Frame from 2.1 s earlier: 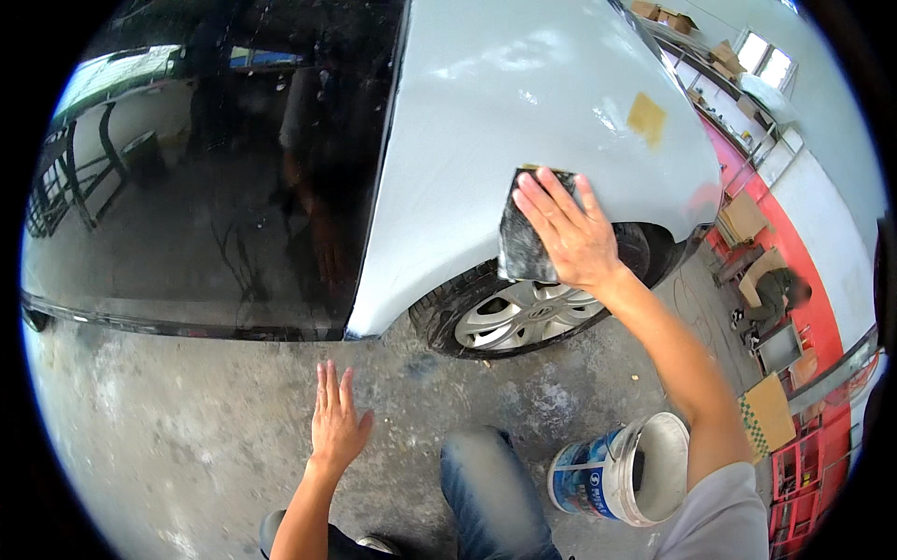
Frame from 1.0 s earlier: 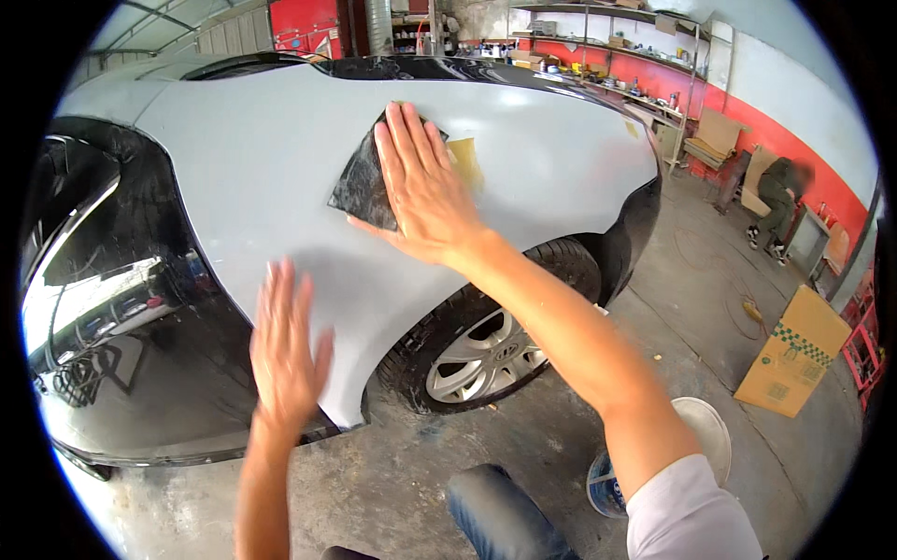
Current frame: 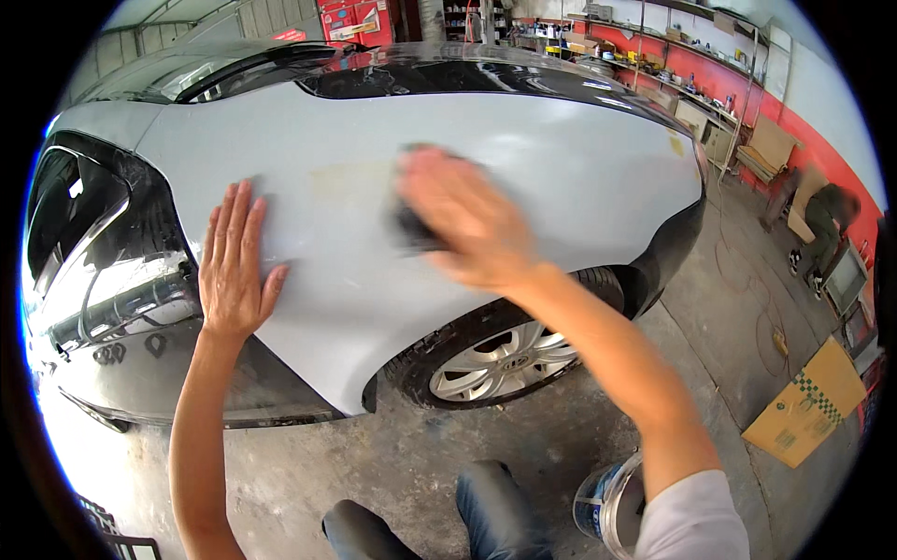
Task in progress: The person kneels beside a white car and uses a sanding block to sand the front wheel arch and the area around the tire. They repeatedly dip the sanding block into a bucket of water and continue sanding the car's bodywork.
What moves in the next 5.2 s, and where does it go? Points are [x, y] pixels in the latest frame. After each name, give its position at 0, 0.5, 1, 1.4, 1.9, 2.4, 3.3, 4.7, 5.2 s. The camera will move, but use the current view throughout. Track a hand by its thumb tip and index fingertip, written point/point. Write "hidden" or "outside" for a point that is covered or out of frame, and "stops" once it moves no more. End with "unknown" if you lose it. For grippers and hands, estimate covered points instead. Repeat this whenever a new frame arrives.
sanding block wrapped in black sandpaper: [435, 199] [544, 171] [559, 185] [478, 260] [400, 240] [364, 207] [455, 249] [446, 270] [381, 239]
right hand: [431, 248]/[419, 174] [504, 194]/[513, 143] [493, 205]/[528, 145] [463, 270]/[449, 214] [403, 260]/[379, 197] [381, 260]/[359, 183] [435, 271]/[436, 201] [436, 281]/[410, 230] [375, 269]/[369, 200]

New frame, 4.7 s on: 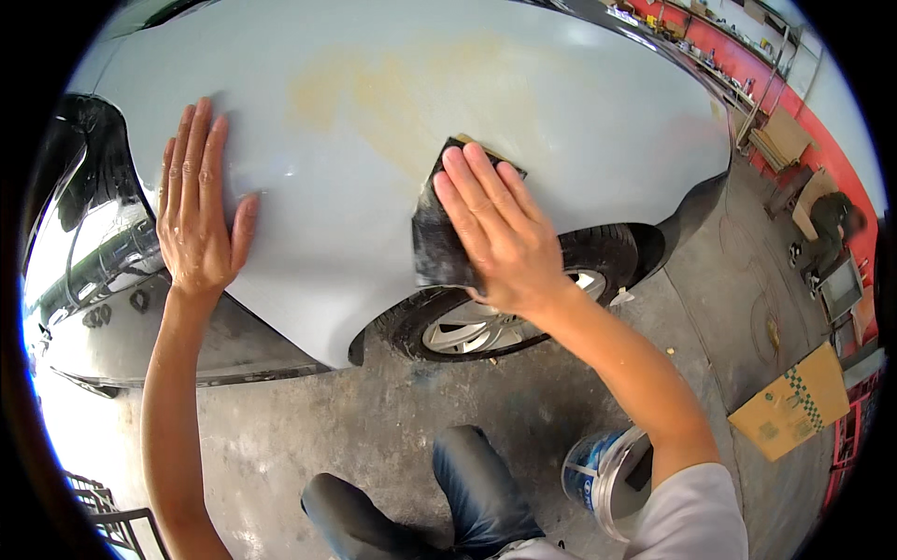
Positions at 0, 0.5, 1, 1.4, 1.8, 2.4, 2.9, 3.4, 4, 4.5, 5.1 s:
sanding block wrapped in black sandpaper: [460, 213] [381, 170] [427, 154] [457, 141] [440, 122] [473, 182] [487, 167] [535, 115] [424, 83] [558, 182] [415, 100]
left hand: [247, 188]/[225, 115] [254, 188]/[227, 114] [251, 190]/[226, 118] [247, 188]/[225, 116] [256, 189]/[233, 118] [247, 198]/[222, 129] [235, 194]/[212, 122] [245, 210]/[222, 133] [253, 203]/[231, 127] stops
right hand: [446, 226]/[420, 160] [372, 207]/[369, 122] [451, 197]/[425, 129] [458, 176]/[445, 108] [444, 170]/[439, 97] [460, 215]/[452, 149] [450, 206]/[459, 139] [490, 144]/[515, 85] [421, 96]/[442, 25] [512, 231]/[584, 136] [349, 155]/[402, 60]

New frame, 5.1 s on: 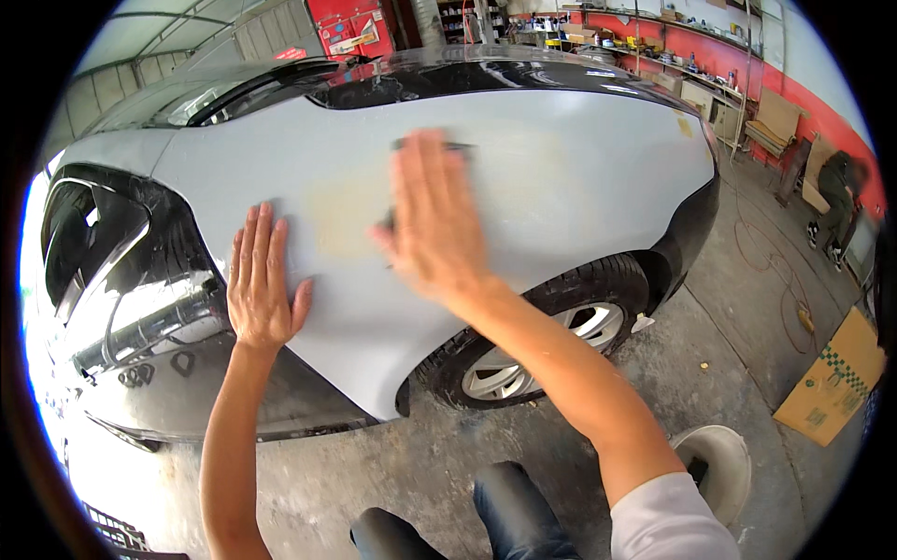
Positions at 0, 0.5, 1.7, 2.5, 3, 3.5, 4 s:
sanding block wrapped in black sandpaper: [423, 185] [353, 202] [421, 194] [590, 132] [626, 210] [617, 208] [561, 229]
left hand: [302, 275]/[279, 218] [304, 271]/[281, 214] [329, 297]/[281, 223] [317, 294]/[274, 225] [313, 296]/[271, 222] unknown
right hand: [379, 234]/[408, 155] [347, 306]/[338, 211] [392, 282]/[415, 188] [514, 154]/[566, 105] [559, 215]/[618, 188] [554, 202]/[612, 186] [507, 239]/[568, 214]

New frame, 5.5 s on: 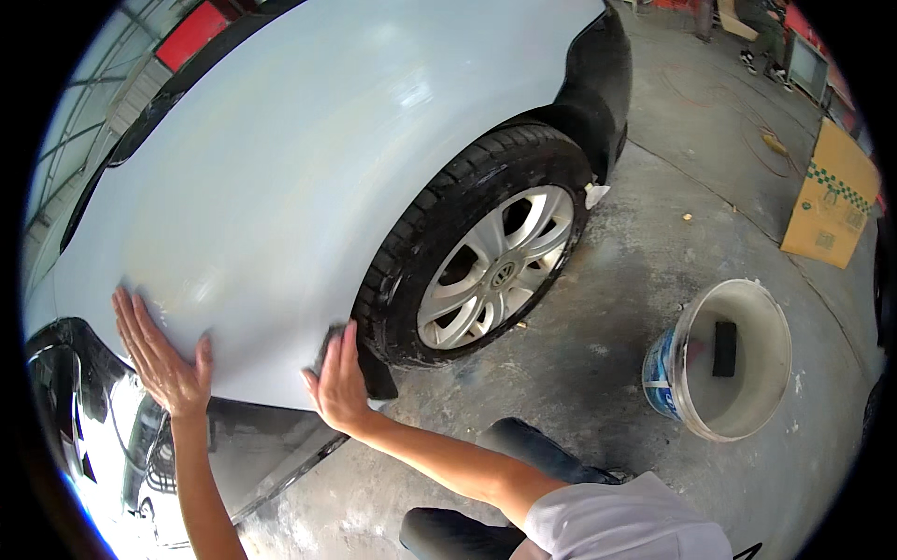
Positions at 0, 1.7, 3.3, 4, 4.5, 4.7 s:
sanding block wrapped in black sandpaper: [335, 356] [714, 340] [723, 353] [681, 208] [509, 162] [566, 177]
left hand: [202, 331]/[133, 295] [217, 305]/[174, 294] [186, 300]/[130, 275] [252, 324]/[192, 317] [255, 351]/[203, 318] [225, 334]/[173, 299]
right hand: [302, 367]/[340, 326] [695, 355]/[689, 351] [687, 342]/[677, 344] [680, 145]/[661, 164] [503, 154]/[501, 155] [562, 190]/[557, 171]

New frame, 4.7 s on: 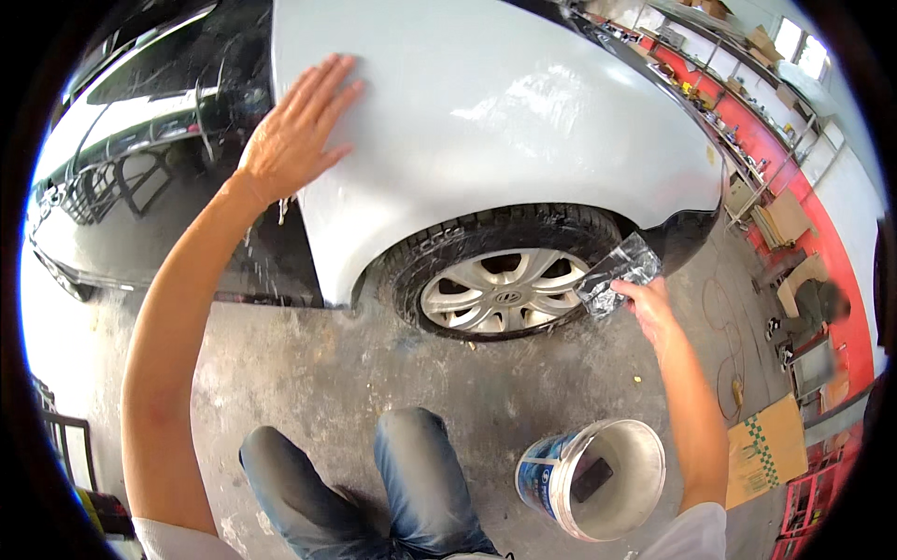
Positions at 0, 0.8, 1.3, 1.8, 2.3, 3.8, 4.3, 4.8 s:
sanding block wrapped in black sandpaper: [618, 274] [412, 35] [347, 37] [375, 55] [345, 148] [587, 116] [614, 102] [589, 92]
left hand: [351, 137]/[361, 74] [336, 56]/outside [315, 86]/[303, 26] [290, 115]/[284, 57] [276, 109]/[270, 58] [383, 66]/[392, 6] [343, 47]/outside [342, 42]/outside
right hand: [611, 279]/[615, 267] [421, 87]/[418, 8] [371, 59]/[348, 4] [388, 75]/[370, 11] [363, 146]/[341, 110] [560, 116]/[611, 95] [579, 101]/[615, 80] [561, 103]/[581, 62]

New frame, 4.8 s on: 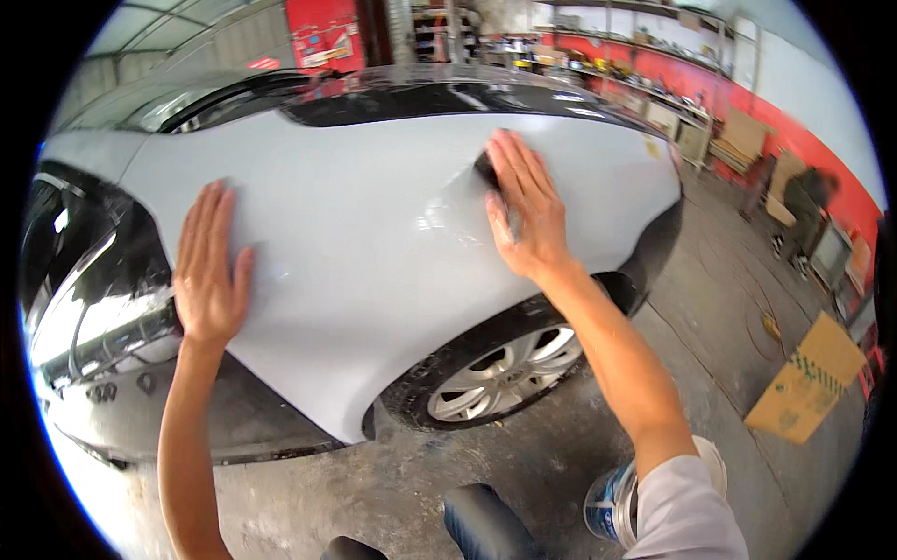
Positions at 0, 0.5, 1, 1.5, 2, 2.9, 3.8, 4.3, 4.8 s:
sanding block wrapped in black sandpaper: [496, 179] [475, 172] [412, 185] [302, 187] [294, 195] [305, 227] [476, 213] [332, 203] [323, 197]
left hand: [240, 247]/[226, 190] [240, 247]/[223, 191] [245, 243]/[228, 185] [253, 246]/[232, 189] [256, 245]/[228, 189] [248, 157]/[255, 139] [237, 160]/[243, 155] stops
right hand: [473, 204]/[473, 150] [445, 207]/[442, 142] [403, 222]/[378, 152] [322, 221]/[293, 151] [317, 224]/[279, 157] [312, 249]/[302, 194] [450, 210]/[437, 210] [333, 188]/[334, 204] [330, 186]/[328, 198]

